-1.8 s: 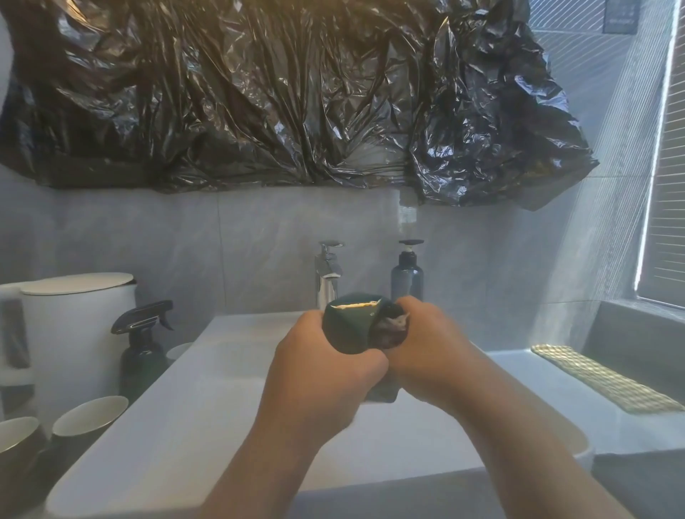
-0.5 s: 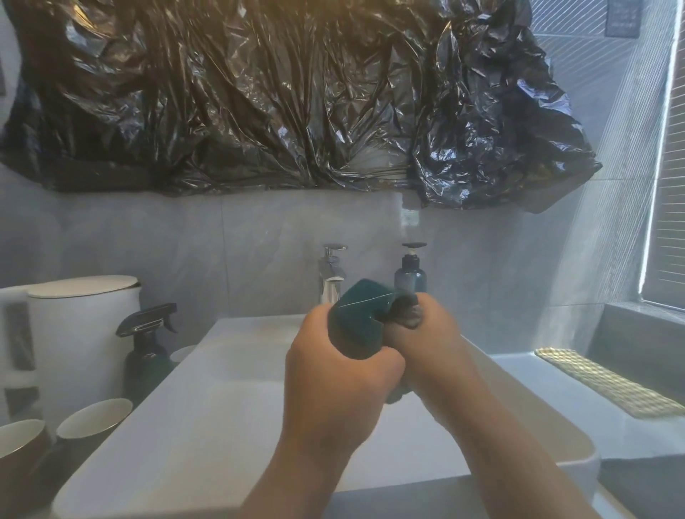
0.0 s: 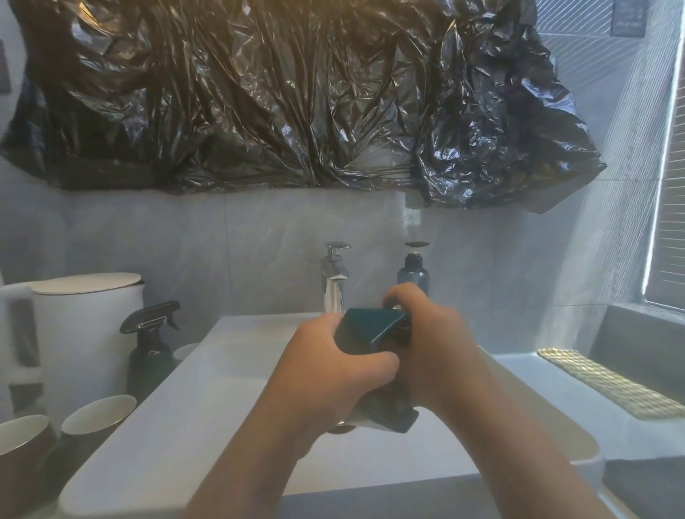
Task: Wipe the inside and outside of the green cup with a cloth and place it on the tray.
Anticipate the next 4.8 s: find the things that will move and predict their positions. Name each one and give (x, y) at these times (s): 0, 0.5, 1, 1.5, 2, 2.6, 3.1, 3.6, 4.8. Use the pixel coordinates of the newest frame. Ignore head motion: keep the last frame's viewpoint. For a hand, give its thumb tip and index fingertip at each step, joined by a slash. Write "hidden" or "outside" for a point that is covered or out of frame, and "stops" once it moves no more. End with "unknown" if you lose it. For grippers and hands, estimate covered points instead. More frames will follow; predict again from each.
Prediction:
dark green faceted cup: (374, 353) (375, 335) (375, 324) (377, 323) (373, 325) (371, 343) (380, 350) (383, 341) (337, 333)
small whitish cloth: (401, 334) (418, 318) (422, 311) (425, 311) (423, 312) (407, 326) (413, 325) (423, 322) (414, 342)
left hand: (393, 365)/(390, 339) (410, 349)/(390, 324) (396, 351)/(394, 310) (400, 358)/(392, 313) (401, 352)/(386, 315) (396, 351)/(386, 329) (404, 365)/(403, 335) (401, 366)/(398, 331) (302, 319)/(319, 312)
right hand: (380, 344)/(378, 311) (385, 329)/(392, 321) (381, 315)/(387, 309) (371, 314)/(386, 303) (384, 315)/(398, 312) (380, 331)/(390, 315) (390, 336)/(392, 315) (393, 322)/(401, 311) (419, 279)/(424, 299)

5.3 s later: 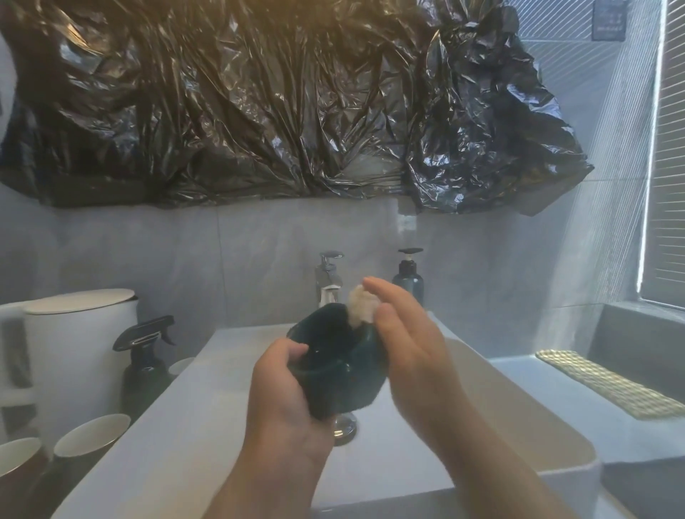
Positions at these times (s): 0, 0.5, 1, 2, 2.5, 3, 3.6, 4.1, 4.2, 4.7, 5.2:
dark green faceted cup: (337, 361) (322, 350) (362, 337) (332, 342) (350, 346) (348, 348) (277, 344) (306, 352) (301, 350) (303, 355) (340, 394)
small whitish cloth: (363, 307) (352, 314) (403, 293) (383, 321) (395, 335) (382, 310) (332, 335) (339, 333) (330, 347) (343, 358) (334, 339)
left hand: (310, 341)/(328, 328) (297, 333)/(316, 321) (392, 365)/(366, 294) (352, 334)/(358, 326) (328, 334)/(358, 326) (303, 306)/(358, 301) (240, 326)/(279, 301) (278, 318)/(324, 311) (269, 315)/(314, 306) (277, 320)/(316, 310) (322, 340)/(363, 329)
right hand: (375, 301)/(353, 280) (361, 304)/(345, 288) (398, 294)/(382, 288) (390, 328)/(369, 290) (385, 304)/(368, 305) (386, 305)/(371, 302) (340, 345)/(320, 310) (337, 334)/(315, 322) (333, 336)/(314, 336) (342, 357)/(339, 344) (339, 324)/(328, 307)

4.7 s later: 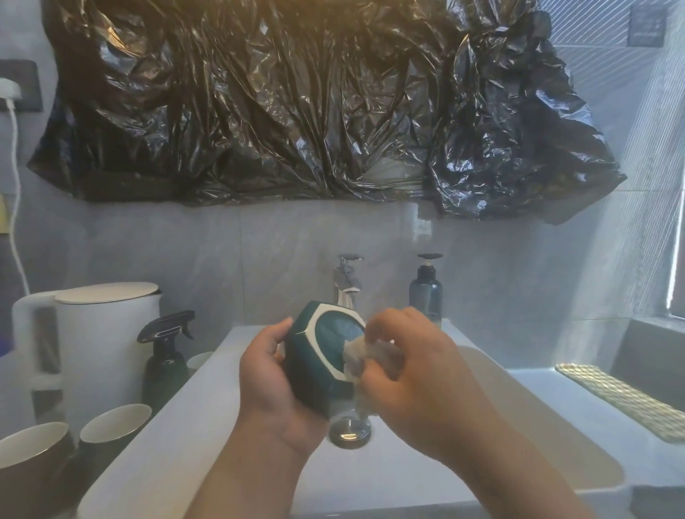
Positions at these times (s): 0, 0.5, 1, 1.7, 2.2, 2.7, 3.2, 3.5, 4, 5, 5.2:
dark green faceted cup: (324, 356) (362, 398) (322, 357) (340, 333) (332, 329) (357, 343) (342, 340) (343, 346) (365, 345) (372, 347) (349, 344)
small whitish cloth: (366, 362) (359, 343) (384, 353) (397, 324) (393, 329) (411, 315) (391, 333) (390, 330) (418, 317) (430, 310) (403, 321)
left hand: (301, 321)/(338, 312) (346, 343)/(386, 334) (296, 324)/(345, 315) (310, 302)/(344, 314) (297, 296)/(339, 301) (338, 306)/(343, 305) (323, 296)/(327, 303) (324, 300)/(330, 309) (352, 320)/(357, 301) (350, 296)/(356, 305) (302, 323)/(355, 331)
right hand: (365, 361)/(363, 348) (364, 328)/(354, 311) (384, 347)/(370, 328) (380, 317)/(392, 306) (380, 326)/(395, 302) (383, 299)/(404, 306) (363, 327)/(386, 314) (364, 321)/(388, 314) (392, 299)/(401, 305) (409, 297)/(411, 301) (382, 320)/(390, 302)

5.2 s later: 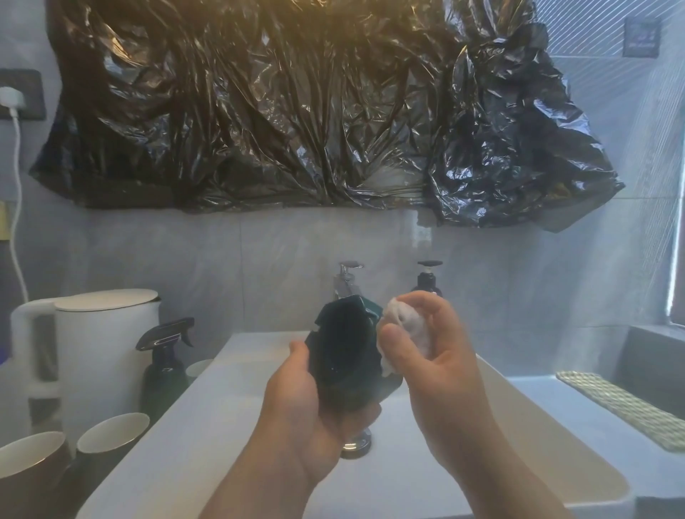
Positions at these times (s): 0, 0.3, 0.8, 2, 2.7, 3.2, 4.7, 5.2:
dark green faceted cup: (349, 353) (362, 362) (368, 346) (359, 368) (319, 350) (313, 362) (226, 355) (253, 361)
small whitish cloth: (404, 331) (418, 324) (411, 316) (392, 335) (355, 356) (355, 367) (271, 341) (276, 335)
left hand: (302, 331)/(355, 340) (323, 321)/(340, 325) (386, 335)/(367, 336) (345, 335)/(404, 345) (270, 374)/(284, 344) (280, 326)/(339, 332) (211, 360)/(216, 326) (239, 349)/(249, 336)
right hand: (383, 329)/(391, 311) (405, 308)/(399, 306) (413, 308)/(394, 301) (382, 329)/(373, 302) (369, 366)/(400, 330) (338, 369)/(328, 345) (269, 337)/(268, 344) (281, 319)/(271, 352)

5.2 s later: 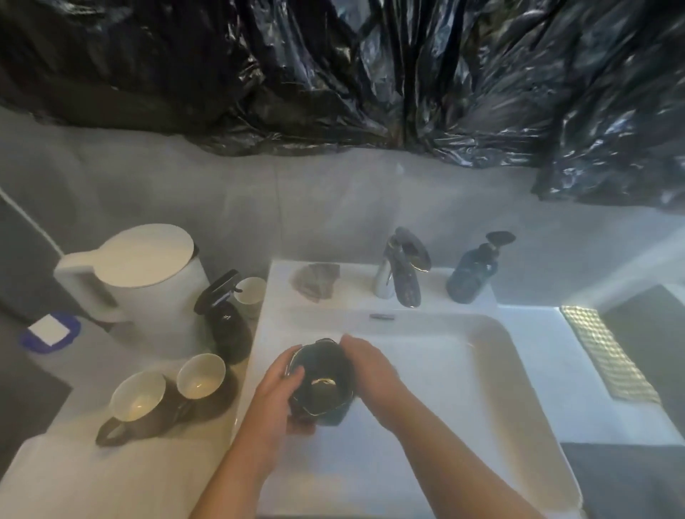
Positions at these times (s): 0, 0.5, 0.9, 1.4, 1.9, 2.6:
dark green faceted cup: (320, 382) outside outside outside outside (663, 517)
left hand: (305, 365)/(311, 345) (502, 501)/(514, 495) outside outside outside (641, 509)/(629, 514)
right hand: (343, 338)/(332, 362) (584, 513)/(520, 488) outside outside outside outside

